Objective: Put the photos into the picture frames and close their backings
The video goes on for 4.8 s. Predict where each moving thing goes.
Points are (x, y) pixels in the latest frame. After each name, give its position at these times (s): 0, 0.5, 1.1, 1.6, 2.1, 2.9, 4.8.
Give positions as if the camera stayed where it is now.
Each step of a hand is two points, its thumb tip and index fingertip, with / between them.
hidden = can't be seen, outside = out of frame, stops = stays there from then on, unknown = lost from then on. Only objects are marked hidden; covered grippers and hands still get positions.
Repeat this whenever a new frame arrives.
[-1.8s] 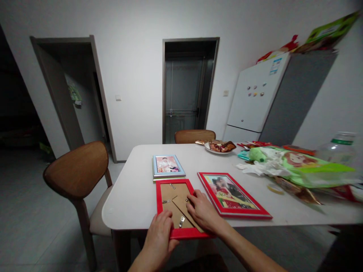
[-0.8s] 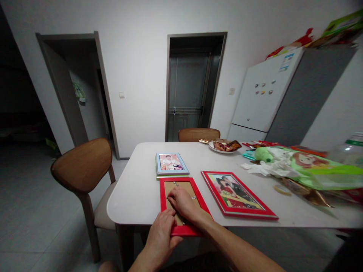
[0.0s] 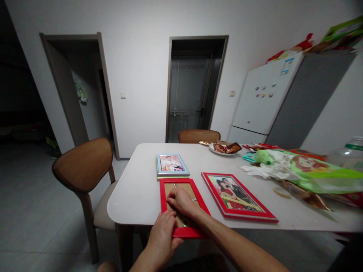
red picture frame: (183, 207) (182, 207) (181, 207) (184, 207) (185, 205) (232, 187) (236, 192)
light blue picture frame: (172, 165) (172, 165) (172, 165) (172, 165) (172, 165) (172, 165) (182, 203)
left hand: (179, 241)/(180, 227) (179, 244)/(180, 230) (176, 240)/(178, 221) (178, 241)/(177, 215) (185, 234)/(193, 222) (220, 201)/(214, 192) (192, 234)/(201, 215)
right hand: (169, 200)/(168, 201) (176, 183)/(177, 186) (179, 209)/(176, 213) (189, 233)/(185, 232) (208, 206)/(203, 198) (249, 184)/(242, 179) unknown

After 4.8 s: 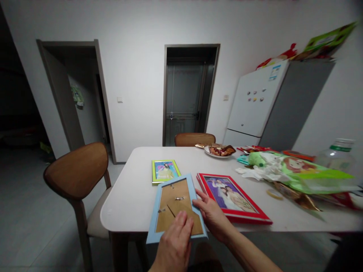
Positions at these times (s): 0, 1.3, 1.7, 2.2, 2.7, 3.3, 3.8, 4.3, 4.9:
brown backing board with stand: (175, 207) (171, 210) (171, 210) (171, 210) (169, 208) (151, 198) (138, 209) (120, 210) (120, 210)
pink couple photo with beige back: (168, 167) (168, 167) (168, 167) (168, 167) (168, 167) (168, 167) (168, 167) (180, 205) (158, 200)
left hand: (185, 240)/(194, 220) (171, 248)/(176, 235) (172, 247)/(175, 237) (168, 245)/(167, 235) (166, 243)/(168, 228) (142, 205)/(140, 197) (126, 217)/(125, 203) (157, 221)/(158, 223) (150, 204)/(150, 187)

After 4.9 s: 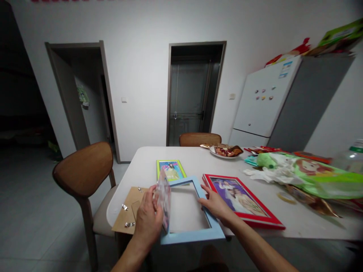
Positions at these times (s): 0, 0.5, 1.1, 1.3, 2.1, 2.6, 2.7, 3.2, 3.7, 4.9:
light blue picture frame: (187, 209) (186, 214) (185, 213) (185, 213) (186, 214) (185, 215) (185, 214) (182, 213) (181, 212) (182, 209)
brown backing board with stand: (133, 209) (133, 209) (133, 209) (133, 209) (133, 209) (133, 209) (133, 209) (133, 209) (133, 209) (160, 206)
pink couple photo with beige back: (164, 200) (159, 212) (156, 196) (149, 188) (184, 209) (186, 211) (185, 210) (181, 210) (180, 211) (181, 194)
left hand: (157, 205)/(156, 187) (145, 223)/(143, 213) (150, 217)/(155, 200) (145, 198)/(149, 195) (177, 253)/(174, 222) (177, 255)/(175, 226) (177, 254)/(177, 230) (175, 251)/(176, 239) (175, 252)/(176, 238) (157, 230)/(159, 213)
right hand: (200, 199)/(199, 184) (197, 206)/(195, 196) (165, 193)/(167, 180) (169, 196)/(167, 196) (195, 198)/(189, 190) (196, 199)/(192, 194) (195, 198)/(191, 194) (192, 199)/(189, 196) (187, 202)/(184, 193) (179, 222)/(168, 210)

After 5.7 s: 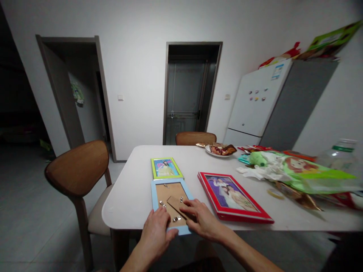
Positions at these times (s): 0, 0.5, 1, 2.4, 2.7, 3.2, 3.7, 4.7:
light blue picture frame: (173, 204) (173, 204) (173, 205) (171, 206) (172, 207) (173, 208) (173, 207) (195, 193)
brown backing board with stand: (172, 202) (172, 205) (172, 205) (172, 205) (172, 205) (172, 205) (172, 205) (191, 186)
left hand: (174, 230)/(172, 222) (172, 240)/(171, 221) (172, 240)/(171, 219) (170, 242)/(168, 217) (169, 241)/(168, 216) (169, 244)/(166, 218) (166, 242)/(166, 217) (191, 215)/(190, 210)
right hand: (190, 220)/(179, 212) (182, 202)/(181, 206) (186, 196)/(183, 199) (167, 184)/(167, 186) (168, 183)/(169, 183) (162, 204)/(160, 207) (168, 210)/(163, 212) (202, 203)/(193, 200)

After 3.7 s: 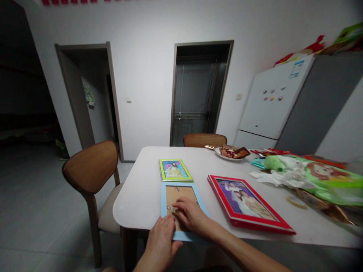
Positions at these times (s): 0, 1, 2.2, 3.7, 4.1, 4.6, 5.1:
light blue picture frame: (183, 209) (203, 196) (241, 188) (232, 184) stops
lime green picture frame: (175, 170) (175, 170) (175, 170) (173, 190) (174, 203) (176, 207) (177, 207)
brown backing board with stand: (183, 207) (203, 189) hidden hidden hidden hidden hidden
pink couple photo with beige back: hidden hidden (241, 187) (231, 183) stops
brown backing board with stand: hidden hidden hidden (184, 190) (178, 203) (178, 205) (179, 205)
left hand: (176, 244)/(176, 219) (204, 218)/(202, 213) (233, 207)/(224, 188) (183, 211)/(171, 196) (179, 228)/(174, 217) (185, 242)/(186, 253) (170, 238)/(172, 225)
right hand: (178, 212)/(173, 213) (215, 207)/(204, 203) (267, 199)/(265, 196) (186, 211)/(184, 192) (187, 221)/(181, 207) (180, 220)/(174, 217) (166, 203)/(166, 204)

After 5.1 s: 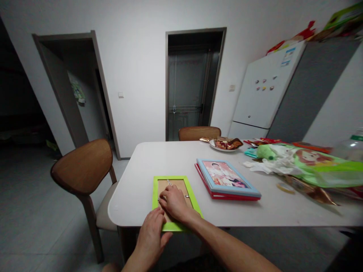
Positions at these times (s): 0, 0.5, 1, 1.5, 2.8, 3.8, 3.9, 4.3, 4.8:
lime green picture frame: (174, 202) (175, 203) (176, 202) (177, 203) (176, 199) (180, 199) (181, 201) stops
brown backing board with stand: (174, 200) (174, 200) (174, 200) (174, 200) (138, 201) (126, 209) stops
photo of woman in yellow dress: (186, 163) (186, 163) (186, 163) (186, 163) (186, 163) (159, 190) (152, 194) (155, 202) (156, 202)
left hand: (166, 234)/(168, 221) (166, 234)/(168, 221) (167, 233)/(168, 222) (167, 234)/(169, 224) (131, 205)/(132, 201) (156, 199)/(156, 182) (147, 200)/(145, 186) (139, 215)/(138, 205) (152, 222)/(152, 206)
right hand: (161, 199)/(162, 200) (167, 185)/(168, 185) (177, 186)/(172, 179) (186, 192)/(183, 194) (191, 199)/(191, 188) (193, 193)/(195, 178) (195, 195)/(195, 181) (196, 199)/(195, 190) (173, 200)/(171, 188)

